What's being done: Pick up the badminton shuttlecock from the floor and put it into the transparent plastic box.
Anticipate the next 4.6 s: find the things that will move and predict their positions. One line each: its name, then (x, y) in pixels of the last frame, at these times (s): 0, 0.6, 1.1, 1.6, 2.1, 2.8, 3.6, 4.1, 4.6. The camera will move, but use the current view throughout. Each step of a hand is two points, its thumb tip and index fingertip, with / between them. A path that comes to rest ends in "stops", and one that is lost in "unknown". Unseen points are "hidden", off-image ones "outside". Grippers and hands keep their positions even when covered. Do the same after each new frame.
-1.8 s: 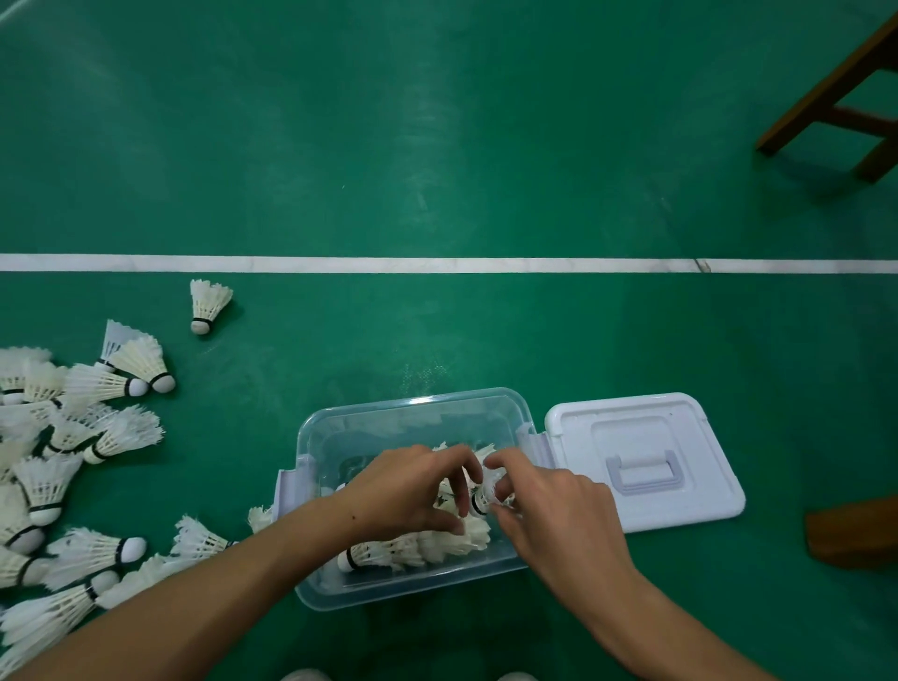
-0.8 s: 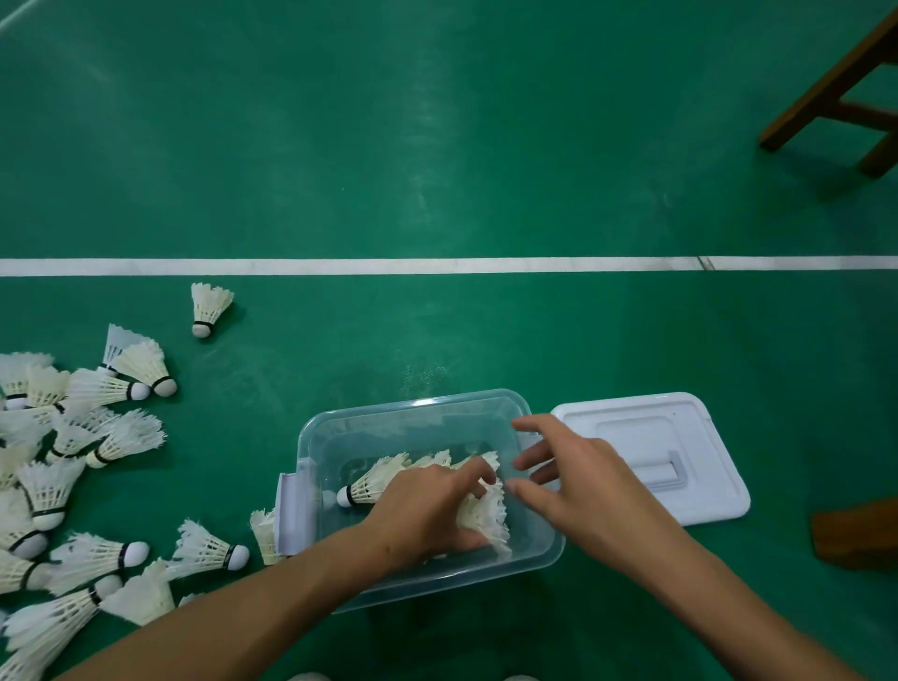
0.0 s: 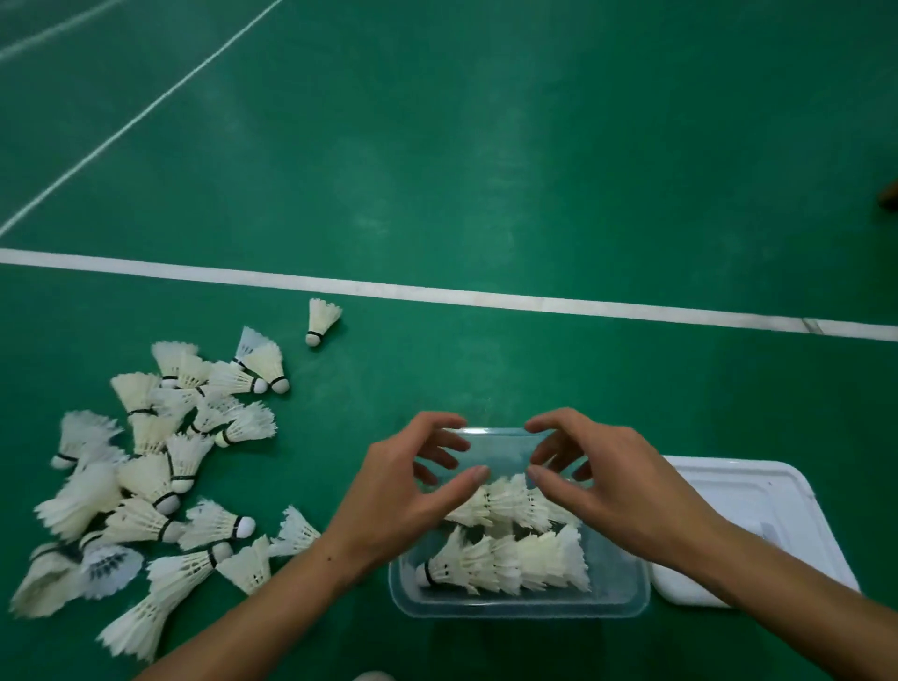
cream feather shuttlecock: (354, 528) (354, 528) (350, 545) (327, 496) (470, 475) (442, 531) stops
frayed white feather shuttlecock: (296, 534) (296, 534) (296, 534) (296, 501) (366, 473) (390, 469) (459, 479) (487, 495) (467, 497)
cream feather shuttlecock: (248, 567) (248, 567) (249, 581) (256, 548) (318, 531) (352, 516) (409, 492) (398, 473) (421, 453)
left hand: (485, 469)/(465, 424) (262, 555)/(236, 505) (271, 552)/(259, 504) (266, 517)/(257, 480) (326, 499)/(318, 451) (357, 485)/(354, 446) (443, 467)/(463, 431) (416, 464)/(417, 427) (417, 476)/(415, 454)
right hand: (526, 469)/(525, 428) (299, 493)/(286, 457) (352, 528)/(318, 490) (323, 478)/(285, 447) (490, 466)/(474, 404) (447, 521)/(434, 483) (477, 482)/(477, 423) (499, 501)/(503, 477) (463, 527)/(466, 510)

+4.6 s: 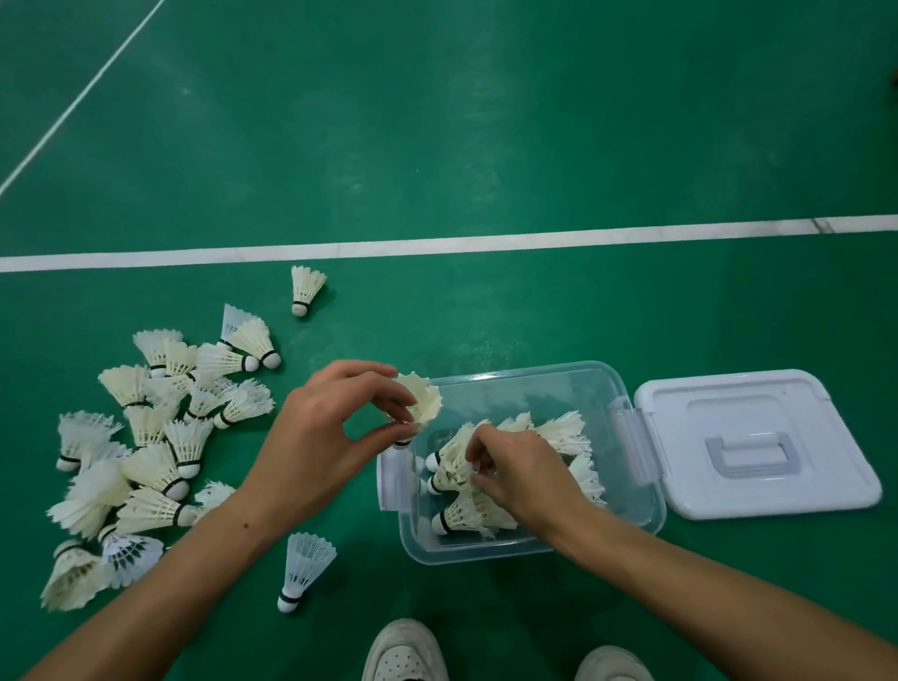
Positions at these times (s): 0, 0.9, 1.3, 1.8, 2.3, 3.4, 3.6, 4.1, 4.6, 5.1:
cream feather shuttlecock: (414, 404) (478, 455) (514, 437) (479, 453) (470, 459) hidden hidden hidden hidden hidden
bluish-white plastic shuttlecock: (305, 569) (305, 569) (305, 569) (305, 569) (305, 569) (299, 572) (288, 565) (392, 452) (541, 438) (510, 434)
white feather shuttlecock: (213, 498) (213, 498) (213, 498) (213, 498) (213, 498) (213, 498) (238, 478) (323, 377) (437, 375) (453, 399)
ivory feather shuttlecock: (208, 547) (208, 547) (208, 547) (208, 547) (208, 547) (244, 526) (248, 513) (327, 428) (431, 423) (439, 440)
left hand: (412, 429)/(407, 406) (499, 444)/(494, 416) (463, 460)/(472, 420) (449, 463)/(457, 428) (386, 454)/(375, 418) (229, 494)/(216, 502) (233, 483)/(220, 498) (312, 398)/(304, 404) (428, 396)/(414, 397) (445, 422)/(431, 416)
right hand: (473, 474)/(474, 457) (508, 459)/(506, 414) (535, 455)/(531, 428) (503, 481)/(507, 463) (461, 444)/(469, 421) (310, 554)/(293, 527) (288, 560)/(276, 528) (418, 467)/(419, 421) (562, 435)/(560, 409) (510, 446)/(511, 411)

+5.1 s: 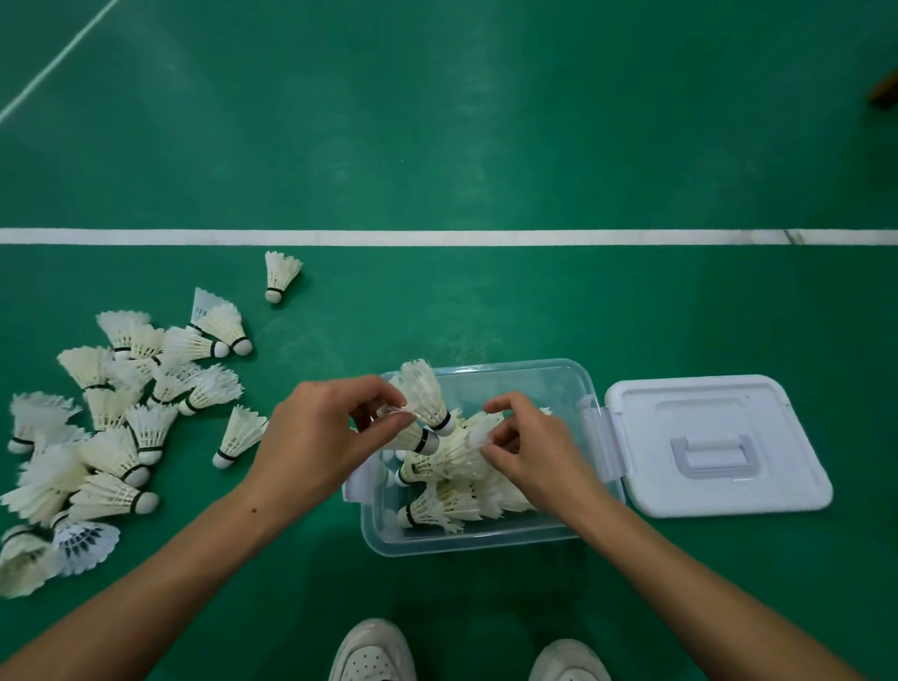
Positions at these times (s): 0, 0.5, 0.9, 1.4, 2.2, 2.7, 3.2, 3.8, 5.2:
white feather shuttlecock: (424, 396) (482, 411) (542, 398) (510, 437) (519, 449) hidden hidden hidden hidden
ivory feather shuttlecock: (410, 437) (444, 428) (452, 389) (439, 406) (505, 402) (584, 414) (534, 434) (539, 430) hidden
cream feather shuttlecock: (240, 435) (240, 435) (240, 435) (240, 435) (240, 435) (240, 435) (240, 435) (240, 435) (208, 431)
white feather shuttlecock: (150, 431) (150, 431) (150, 431) (150, 431) (150, 431) (150, 431) (150, 431) (150, 431) (162, 445)
left hand: (415, 419)/(402, 412) (465, 409)/(464, 398) (459, 386)/(470, 342) (439, 405)/(441, 372) (503, 413)/(499, 408) (536, 467)/(531, 402) (528, 471)/(523, 409) (537, 458)/(521, 394) (178, 420)/(178, 382)
right hand: (483, 444)/(485, 409) (489, 425)/(480, 369) (541, 410)/(554, 364) (509, 439)/(525, 407) (537, 429)/(540, 378) (592, 436)/(603, 403) (544, 451)/(552, 425) (550, 443)/(557, 417) (245, 430)/(237, 399)

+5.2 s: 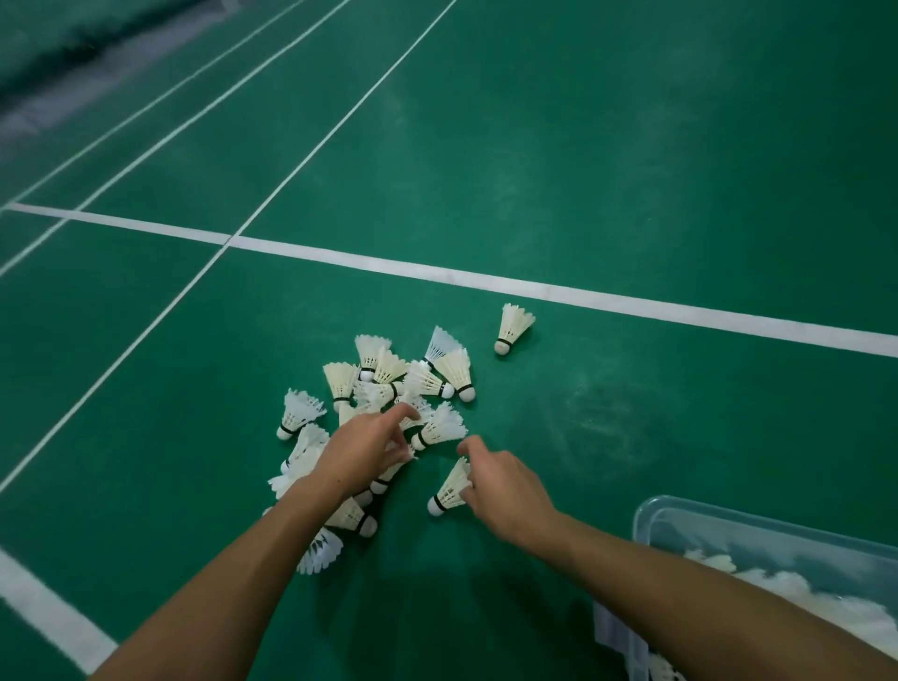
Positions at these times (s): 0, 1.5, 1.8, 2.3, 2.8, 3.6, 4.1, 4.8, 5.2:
cream feather shuttlecock: (452, 487) outside outside outside outside hidden hidden hidden hidden
white feather shuttlecock: (389, 470) outside outside outside outside (762, 665) (706, 582) (792, 629) (858, 616)
frayed white feather shuttlecock: (441, 427) (841, 611) (847, 613) (846, 606) (826, 608) (794, 572) (681, 552) (675, 552) (672, 553)
left hand: (411, 454)/(417, 418) (856, 663)/(827, 639) (865, 667)/(836, 646) (871, 666)/(838, 641) (861, 674)/(830, 649) (818, 592)/(811, 541) (731, 520)/(713, 483) (823, 570)/(811, 503) (781, 530)/(771, 486)
right hand: (471, 487)/(467, 451) outside outside outside outside (836, 606)/(842, 556) (698, 572)/(716, 550) (795, 626)/(821, 559) (822, 614)/(873, 582)

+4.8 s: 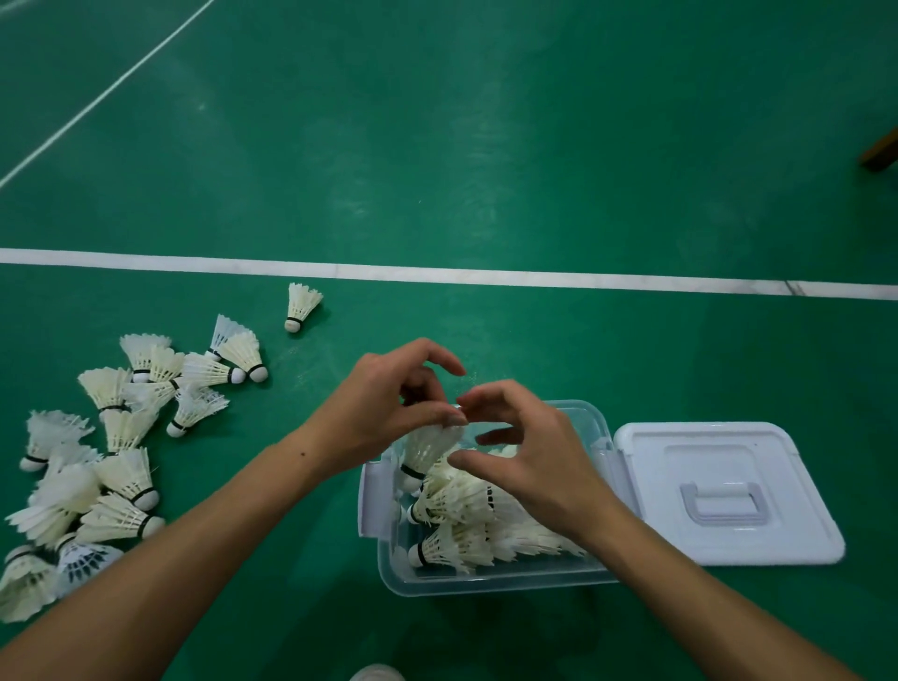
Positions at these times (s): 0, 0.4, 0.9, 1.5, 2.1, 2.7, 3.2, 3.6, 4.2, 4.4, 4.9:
white feather shuttlecock: (427, 451) (488, 439) (452, 450) hidden hidden hidden hidden hidden hidden hidden hidden
cream feather shuttlecock: (246, 354) (246, 354) (246, 354) (246, 354) (246, 354) (263, 360) (366, 351) (508, 413) (473, 449) (469, 449) (476, 448)
bluish-white plastic shuttlecock: (224, 333) (224, 333) (224, 333) (224, 333) (224, 333) (233, 334) (307, 324) (382, 398) (432, 408) (445, 419) (488, 440)
ivory feather shuttlecock: (210, 371) (210, 371) (210, 371) (210, 371) (210, 371) (227, 368) (297, 373) (378, 462) (413, 476) (424, 488) (470, 493)
left hand: (463, 414)/(457, 373) (447, 398)/(440, 370) (428, 406)/(425, 388) (356, 395)/(345, 377) (201, 358)/(169, 333) (236, 341)/(249, 304) (306, 334)/(303, 301) (383, 417)/(379, 375) (427, 438)/(434, 389) (442, 445)/(452, 396) (503, 448)/(510, 388)
right hand: (451, 456)/(465, 409) (489, 452)/(510, 419) (447, 462)/(463, 443) (406, 417)/(415, 386) (288, 339)/(291, 320) (266, 347)/(259, 322) (375, 353)/(375, 316) (524, 418)/(534, 380) (478, 457)/(490, 419) (473, 459)/(486, 420) (496, 469)/(500, 424)

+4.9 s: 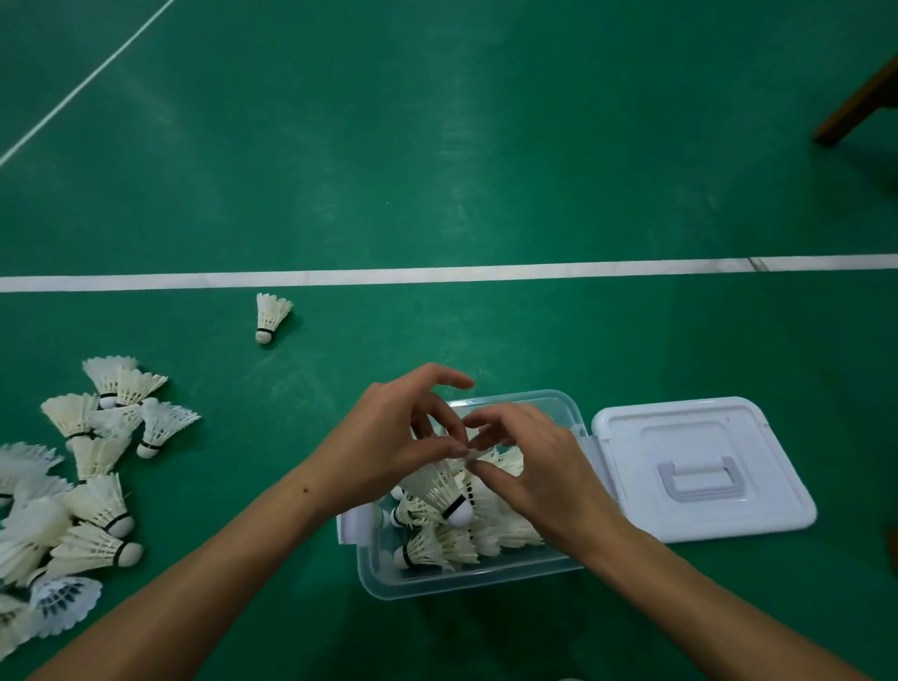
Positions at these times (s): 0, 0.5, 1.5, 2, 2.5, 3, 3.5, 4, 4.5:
bluish-white plastic shuttlecock: (457, 438) (503, 431) (489, 438) (481, 442) hidden hidden hidden hidden hidden
ivory feather shuttlecock: (441, 493) (396, 454) (471, 443) (534, 418) (489, 438) stops
white feather shuttlecock: (118, 420) (118, 420) (118, 420) (118, 420) (118, 420) (118, 420) (118, 420) (118, 420) (132, 406)
left hand: (470, 445)/(474, 385) (399, 434)/(395, 396) (472, 442)/(478, 399) (455, 454)/(455, 402) (457, 473)/(456, 419) (453, 450)/(441, 407) (235, 432)/(212, 404) (105, 425)/(62, 401) (138, 427)/(117, 396)
right hand: (468, 466)/(468, 421) (504, 446)/(513, 426) (485, 459)/(480, 409) (544, 434)/(557, 410) (500, 449)/(508, 429) (507, 431)/(516, 405) (276, 413)/(292, 376) (192, 395)/(204, 371) (175, 415)/(162, 390)

